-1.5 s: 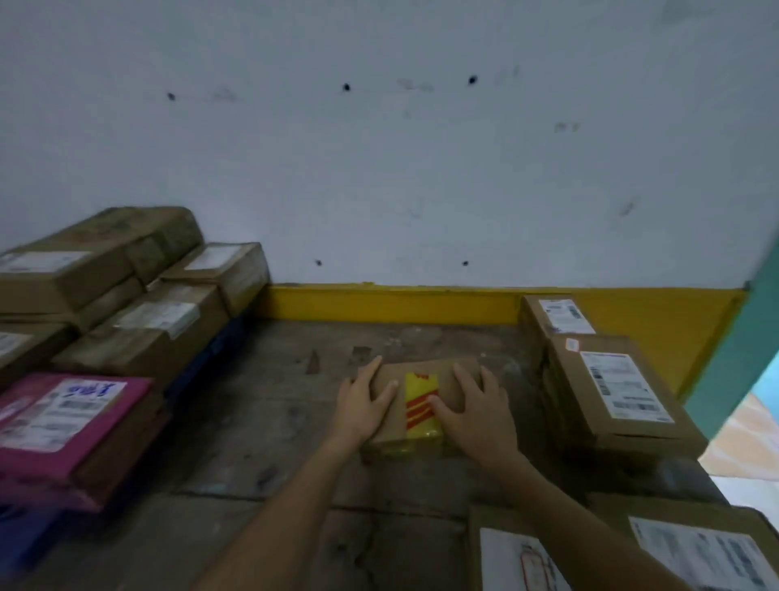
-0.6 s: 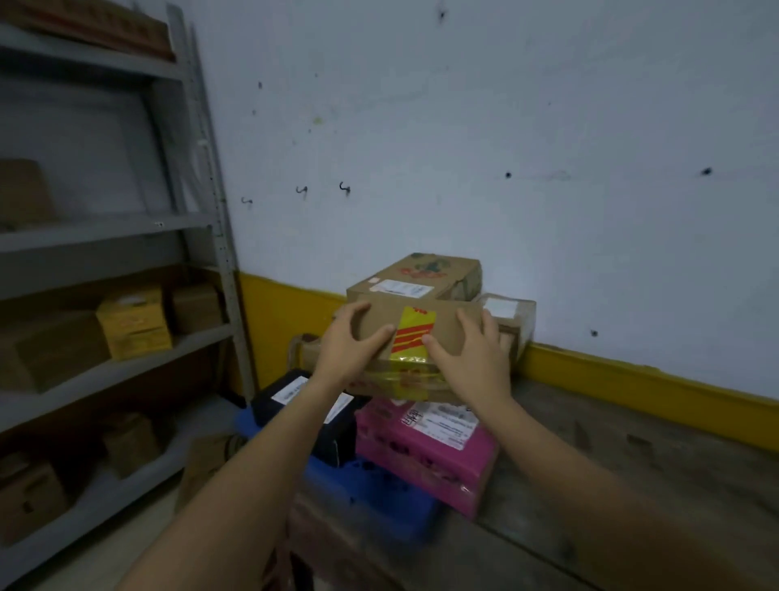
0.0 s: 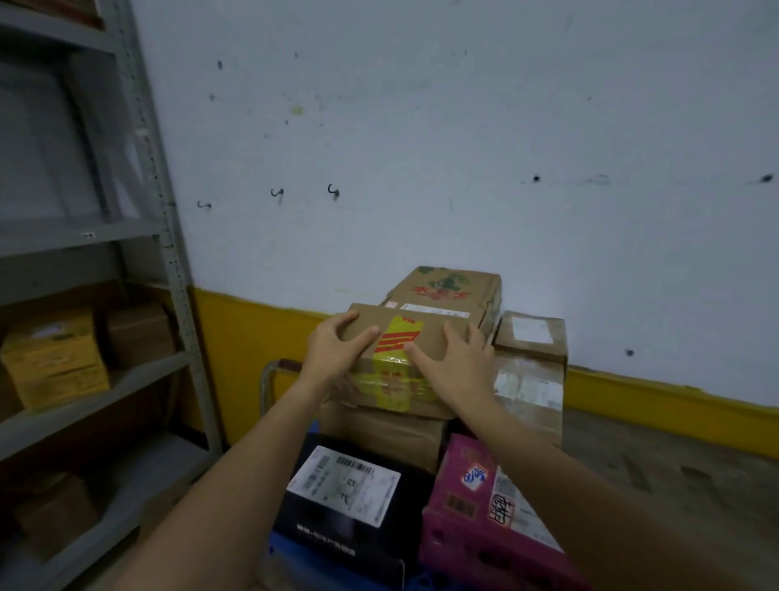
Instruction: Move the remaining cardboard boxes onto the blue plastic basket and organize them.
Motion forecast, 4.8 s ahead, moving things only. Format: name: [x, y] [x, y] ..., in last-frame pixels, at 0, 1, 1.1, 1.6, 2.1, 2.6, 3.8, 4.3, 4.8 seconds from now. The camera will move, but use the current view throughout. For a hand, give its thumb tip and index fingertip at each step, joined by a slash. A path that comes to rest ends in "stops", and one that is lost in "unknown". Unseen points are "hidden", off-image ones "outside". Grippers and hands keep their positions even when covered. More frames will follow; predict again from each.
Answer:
cardboard box with white and blue label: outside outside outside outside outside outside outside [388, 517] [330, 456]
left hand: [378, 326]/[357, 309] [348, 299]/[350, 287] [368, 294]/[371, 278] [715, 462]/[686, 417] outside outside outside/[710, 456] [353, 496]/[318, 428] [308, 434]/[301, 407]
right hand: [406, 340]/[447, 317] [436, 366]/[472, 344] [463, 384]/[497, 359] outside outside outside outside [402, 571]/[462, 476] [332, 478]/[379, 435]

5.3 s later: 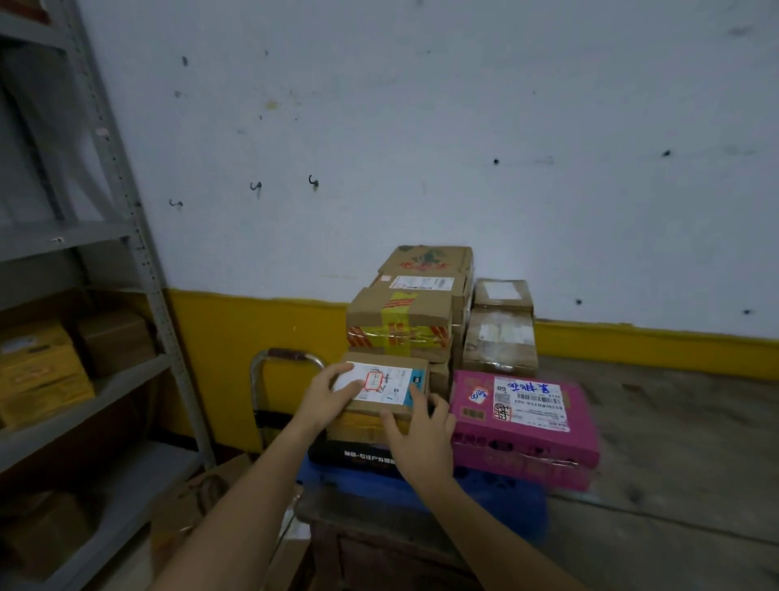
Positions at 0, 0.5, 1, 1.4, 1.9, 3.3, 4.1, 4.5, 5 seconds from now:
small narrow cardboard box with white label: outside outside outside outside outside outside outside [752, 304] [582, 276]
left hand: [361, 380]/[354, 364] [364, 379]/[357, 360] [341, 349]/[340, 335] [415, 333]/[415, 318] [702, 364]/[676, 349] outside outside [774, 283]/[748, 272] [595, 256]/[583, 247]
right hand: [385, 404]/[412, 375] [387, 403]/[415, 372] [392, 396]/[415, 362] [484, 406]/[493, 371] outside outside outside outside [622, 265]/[623, 250]

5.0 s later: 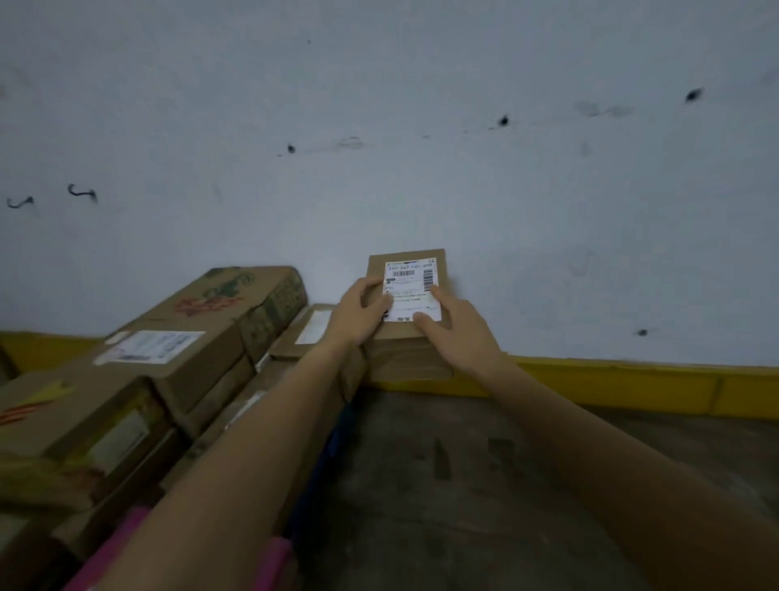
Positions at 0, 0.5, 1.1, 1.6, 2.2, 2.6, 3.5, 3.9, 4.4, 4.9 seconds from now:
small narrow cardboard box with white label: [408, 307] [328, 297] [327, 305] [325, 302] [324, 295] stops
left hand: [388, 291]/[383, 274] [302, 284]/[303, 273] [300, 284]/[301, 280] [298, 280]/[301, 277] [359, 269]/[357, 259] [629, 339]/[603, 315] outside outside outside outside
right hand: [415, 307]/[431, 277] [312, 291]/[335, 270] [306, 291]/[329, 276] [302, 291]/[331, 271] [414, 313]/[434, 283] [751, 387]/[758, 342] outside outside outside outside

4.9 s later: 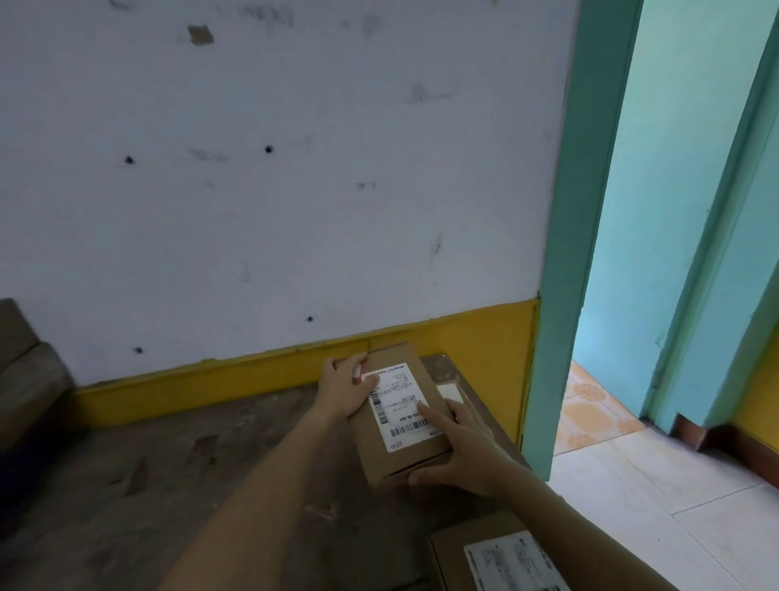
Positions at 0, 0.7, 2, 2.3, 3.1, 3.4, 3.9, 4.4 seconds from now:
flat cardboard box with label and small red sticker: [397, 411] outside outside outside outside stops
deep cardboard box with clear tape and white label: [460, 402] [460, 402] [460, 402] [460, 402] [460, 402] [460, 402] [439, 431] [436, 434]
left hand: [373, 370]/[361, 350] outside outside outside [51, 422]/[57, 400] [291, 415]/[283, 390] [410, 414]/[393, 391] [417, 411]/[395, 384]
right hand: [406, 476]/[416, 397] outside/[12, 420] outside outside [113, 474]/[155, 418] [365, 443]/[385, 401] [437, 461]/[453, 413] [446, 457]/[452, 413]

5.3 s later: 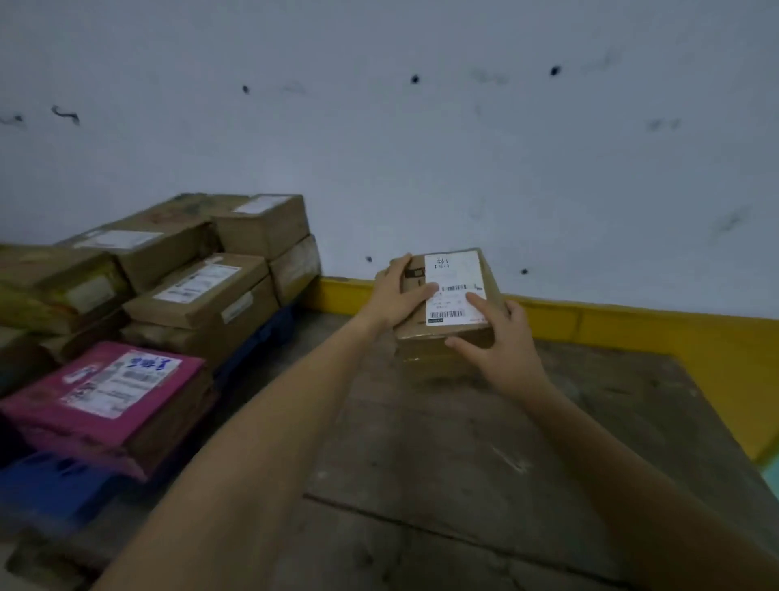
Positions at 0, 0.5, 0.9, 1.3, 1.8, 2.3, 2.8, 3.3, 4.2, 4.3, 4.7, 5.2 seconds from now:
deep cardboard box with clear tape and white label: [446, 307] [255, 226] [216, 252] [212, 251] [210, 248] stops
flat cardboard box with white label: outside outside outside outside outside outside outside outside [630, 519] [591, 482] [323, 371] [99, 371]
left hand: [434, 283]/[409, 253] [198, 211]/[198, 193] [166, 227]/[174, 223] [161, 221]/[177, 222] [154, 211]/[169, 223] [169, 199]/[172, 190] [445, 290]/[431, 264] [709, 563]/[670, 506] [565, 461]/[524, 415] [526, 435]/[490, 390] [278, 341]/[258, 303] [87, 333]/[88, 311]
right hand: [445, 336]/[469, 288] [197, 235]/[238, 196] [152, 247]/[194, 219] [159, 245]/[194, 216] [163, 262]/[220, 220] [208, 283]/[257, 240] [493, 397]/[538, 346] outside [667, 542]/[711, 497] [621, 499]/[660, 458] [344, 374]/[388, 341] [108, 388]/[167, 357]

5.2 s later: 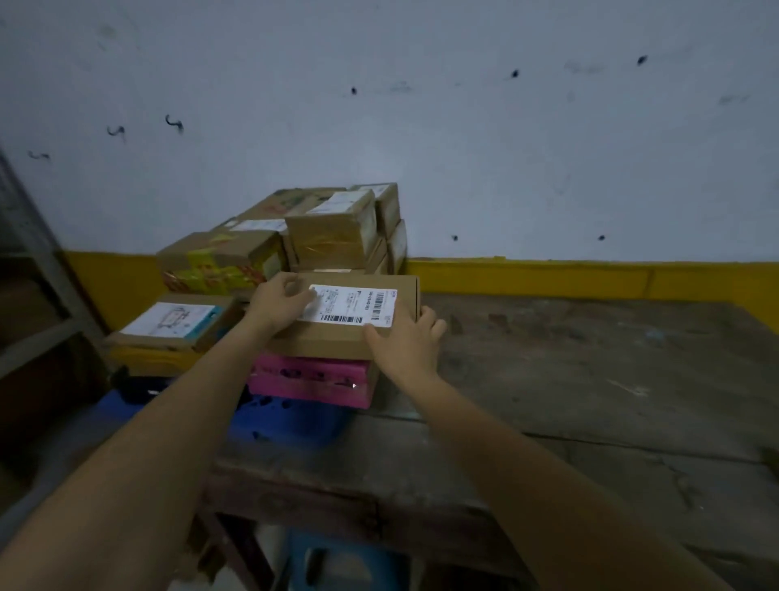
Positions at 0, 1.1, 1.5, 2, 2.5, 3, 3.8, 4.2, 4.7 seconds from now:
flat cardboard box with white label: [343, 313] [319, 322] [323, 327] stops
flat cardboard box with white label: outside outside outside outside outside outside [574, 291] [399, 271] [329, 300]
left hand: [315, 288]/[298, 274] [306, 305]/[298, 297] [334, 289]/[331, 285] [560, 301]/[539, 282] outside/[761, 419] outside/[771, 437] [533, 273]/[506, 259] [367, 251]/[346, 236] [317, 281]/[301, 272]
right hand: [368, 320]/[394, 299] [332, 325]/[361, 308] [390, 317]/[414, 293] [647, 359]/[665, 332] outside outside [631, 284]/[640, 271] [436, 269]/[451, 259] [354, 299]/[379, 294]

